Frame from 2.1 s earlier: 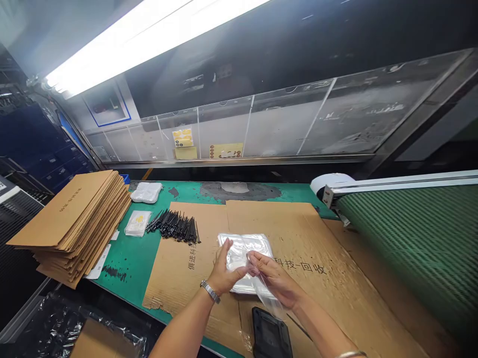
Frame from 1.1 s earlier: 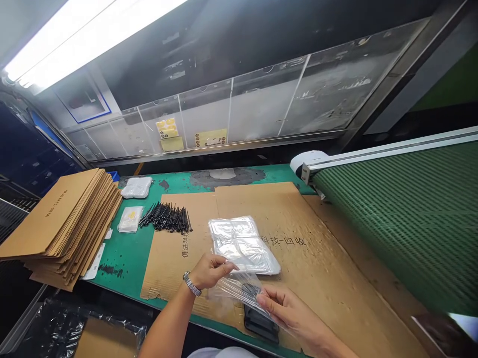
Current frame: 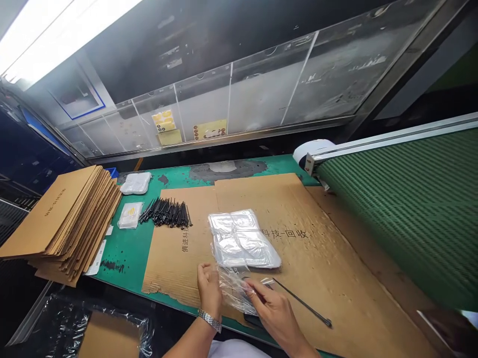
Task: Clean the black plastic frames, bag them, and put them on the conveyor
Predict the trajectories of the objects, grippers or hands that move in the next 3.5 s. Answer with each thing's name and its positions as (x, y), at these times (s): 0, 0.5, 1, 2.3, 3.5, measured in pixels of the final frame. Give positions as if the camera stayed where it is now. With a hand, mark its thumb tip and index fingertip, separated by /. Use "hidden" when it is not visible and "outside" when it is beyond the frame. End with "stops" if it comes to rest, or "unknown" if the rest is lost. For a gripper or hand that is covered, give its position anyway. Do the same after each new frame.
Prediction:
clear plastic bag: (232, 286) (206, 276) (211, 281) (225, 284) (287, 338)
black plastic frame: (253, 312) (258, 303) (253, 309) (209, 278) (315, 343)
left hand: (219, 268)/(217, 267) (190, 273)/(195, 263) (200, 280)/(203, 274) (252, 333)/(261, 339) (285, 298)/(284, 295)
right hand: (241, 285)/(240, 292) (263, 304)/(273, 305) (265, 321)/(262, 319) (227, 279)/(230, 265) (279, 339)/(278, 324)

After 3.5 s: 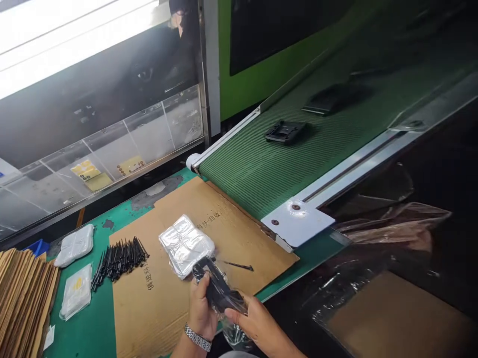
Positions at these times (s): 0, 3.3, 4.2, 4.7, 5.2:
black plastic frame: (285, 132) (243, 239) (194, 293) (194, 284) (198, 287)
thin black rod tool: (238, 266) (238, 266) (231, 262) (226, 295) (230, 290)
right hand: (222, 307)/(222, 296) (241, 231)/(238, 235) (226, 261)/(236, 272) (224, 296)/(222, 301) unknown

